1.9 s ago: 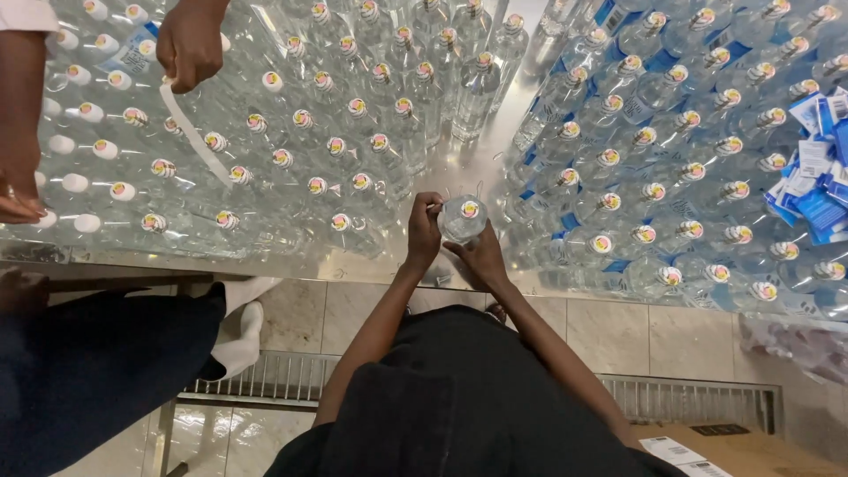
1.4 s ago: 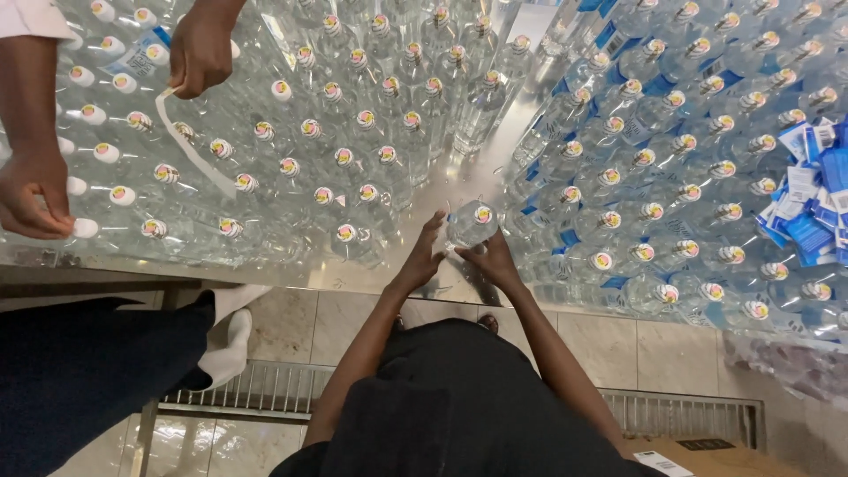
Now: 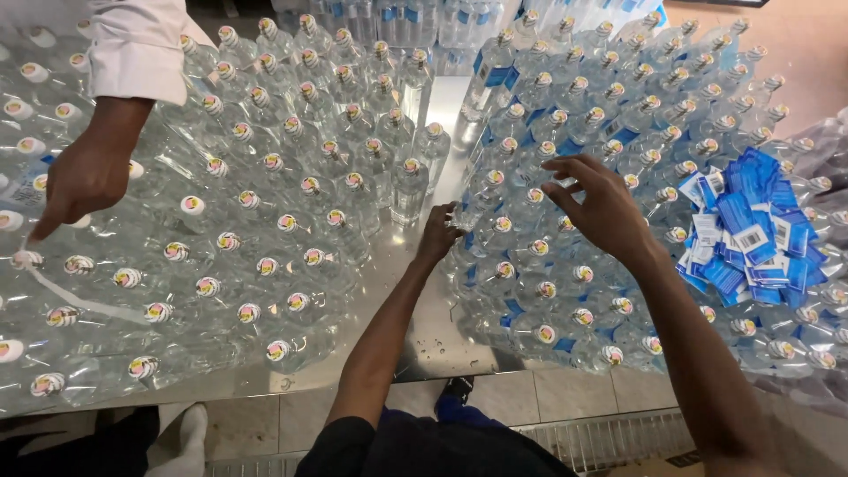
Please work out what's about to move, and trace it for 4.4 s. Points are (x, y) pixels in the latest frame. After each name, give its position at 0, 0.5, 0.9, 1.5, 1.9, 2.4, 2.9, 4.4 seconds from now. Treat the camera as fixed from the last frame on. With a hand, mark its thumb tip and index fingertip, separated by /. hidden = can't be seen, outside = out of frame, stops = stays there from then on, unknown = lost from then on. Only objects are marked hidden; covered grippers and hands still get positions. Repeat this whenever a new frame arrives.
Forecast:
clear water bottle: (477, 203) (499, 186) stops
clear water bottle: (408, 196) (408, 196) (408, 196) (410, 217) (419, 294) (424, 305) stops
blue and white label sleeve: hidden hidden (761, 236) (781, 223) (627, 293) (425, 357) hidden (442, 351)
left hand: (466, 231)/(456, 203) (473, 214)/(465, 198) (425, 237)/(387, 230) (429, 227)/(389, 209) (440, 314)/(394, 276) (422, 350)/(420, 337) (424, 338)/(429, 373) (433, 341)/(428, 321)
right hand: (546, 191)/(544, 167) (679, 276)/(677, 262) (742, 236)/(760, 224) (806, 229)/(803, 224) (653, 283)/(649, 281) (449, 340)/(457, 324) (425, 352)/(422, 343) (470, 334)/(467, 336)

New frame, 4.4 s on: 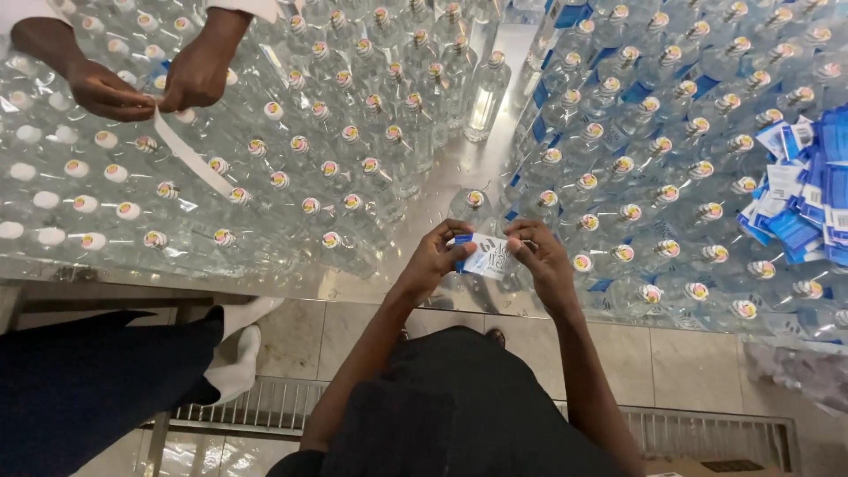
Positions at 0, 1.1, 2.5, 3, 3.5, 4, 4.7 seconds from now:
blue and white label sleeve: (482, 256) (472, 227) (475, 209) (469, 217) (469, 220) stops
left hand: (475, 244)/(472, 229) (475, 208)/(486, 188) (457, 195)/(467, 179) (448, 196)/(462, 183) (443, 215)/(447, 202) (444, 211)/(448, 208) (470, 238)/(444, 196)
right hand: (511, 241)/(508, 245) (488, 246)/(496, 239) (480, 233)/(480, 227) (478, 235)/(477, 225) (482, 232)/(505, 200) (476, 235)/(495, 204) (468, 247)/(495, 225)

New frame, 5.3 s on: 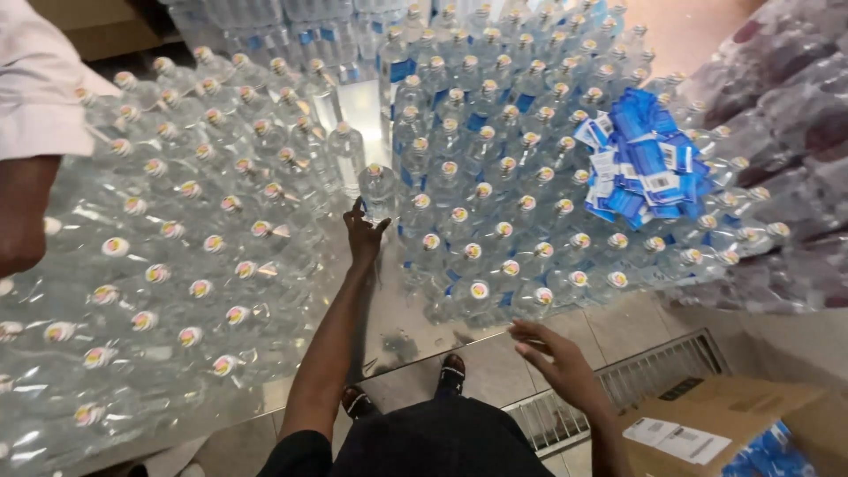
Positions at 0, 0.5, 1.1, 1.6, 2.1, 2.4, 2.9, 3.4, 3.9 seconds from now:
clear water bottle: (348, 158) (348, 158) (359, 195) (364, 281) stops
blue and white label sleeve: hidden hidden (655, 189) (672, 180) (563, 211) (439, 293) (408, 313) (379, 331) (342, 348)
left hand: (389, 218)/(360, 197) (347, 168)/(334, 143) (357, 175)/(345, 164) (370, 274)/(360, 258) (416, 280)/(413, 253) (414, 269)/(437, 289) (386, 288)/(405, 332) (379, 331)/(363, 313) (360, 341)/(343, 327)
right hand: (517, 349)/(512, 323) (673, 226)/(676, 202) (636, 201)/(652, 180) (661, 177)/(669, 166) (580, 201)/(583, 194) (439, 260)/(454, 256) (389, 329)/(410, 351) (404, 275)/(387, 286) (347, 312)/(367, 273)

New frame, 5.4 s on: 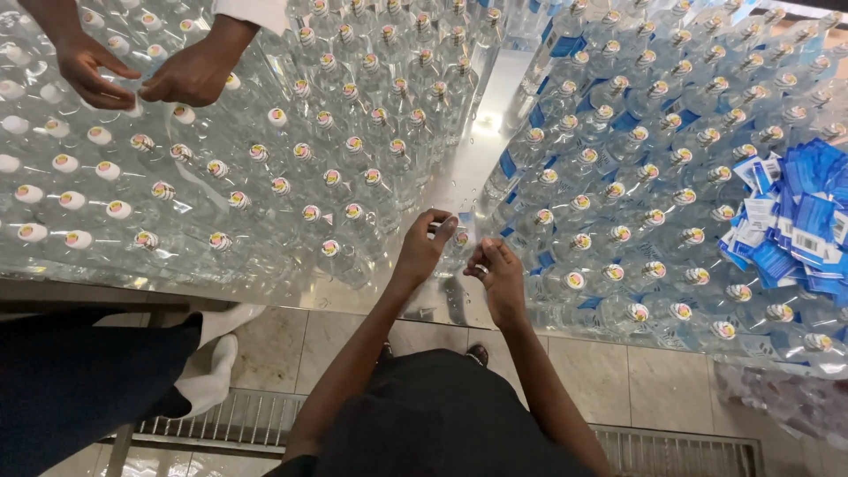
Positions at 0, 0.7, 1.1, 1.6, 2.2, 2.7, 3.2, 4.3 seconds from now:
blue and white label sleeve: (458, 241) (461, 245) (460, 246) (460, 249) (457, 253) (457, 258) (451, 260) (453, 263)
left hand: (457, 219)/(454, 216) (466, 229)/(453, 189) (457, 223)/(463, 212) (447, 233)/(456, 218) (438, 238)/(452, 218) (433, 236)/(453, 219) (425, 241)/(435, 226) (429, 257)/(427, 239)
right hand: (487, 241)/(480, 251) (482, 241)/(473, 223) (479, 237)/(479, 220) (481, 246)/(482, 224) (478, 256)/(481, 233) (468, 265)/(483, 234) (454, 270)/(489, 234) (444, 274)/(472, 247)

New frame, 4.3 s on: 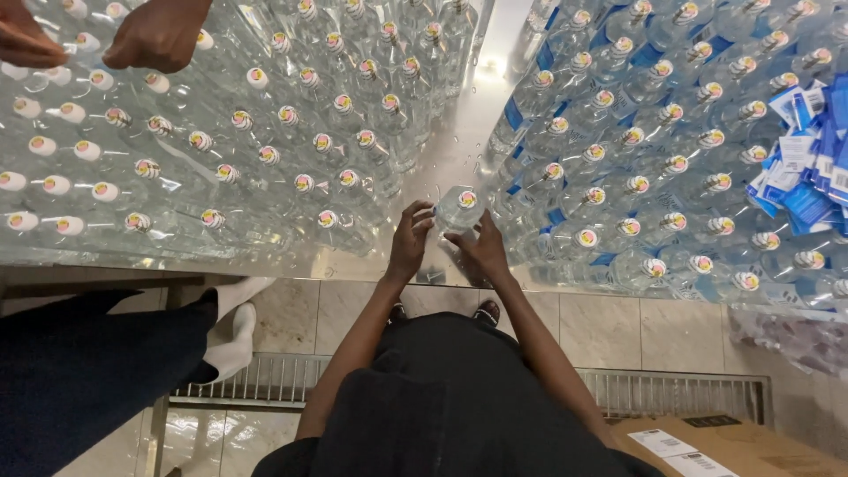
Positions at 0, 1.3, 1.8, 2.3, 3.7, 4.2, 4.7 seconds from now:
clear water bottle: (457, 213) (500, 150) stops
blue and white label sleeve: (453, 224) (489, 157) stops
blue and white label sleeve: hidden hidden hidden hidden (532, 232) (420, 261) (321, 283)
left hand: (428, 219)/(425, 200) (462, 230)/(450, 208) (475, 234)/(469, 214) (476, 240)/(474, 221) (517, 204)/(525, 204) (401, 228)/(419, 256) (325, 293)/(321, 293)

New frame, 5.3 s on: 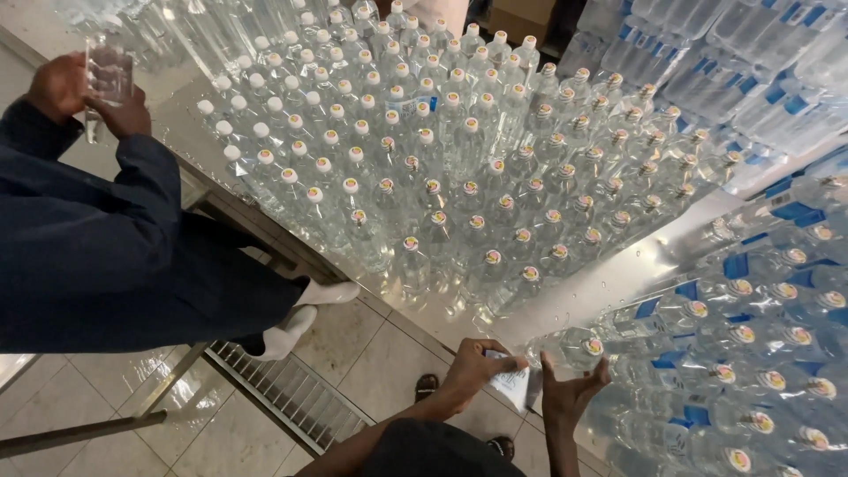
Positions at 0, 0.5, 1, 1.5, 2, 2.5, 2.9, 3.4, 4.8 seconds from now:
blue and white label sleeve: (510, 380) (591, 430) (590, 414) (556, 396) (532, 408) (551, 405) (558, 418) (558, 416) (610, 359)
left hand: (526, 366)/(515, 361) (605, 415)/(596, 406) (605, 417)/(596, 400) (563, 397)/(564, 390) (553, 357)/(551, 362) (562, 391)/(575, 381) (582, 407)/(592, 382) (578, 397)/(590, 385) (620, 343)/(614, 340)
right hand: (542, 363)/(607, 358) (598, 421)/(602, 401) (619, 427)/(618, 418) (578, 392)/(577, 391) (559, 405)/(557, 405) (567, 416)/(570, 413) (572, 415)/(570, 407) (575, 407)/(574, 404) (595, 378)/(608, 377)

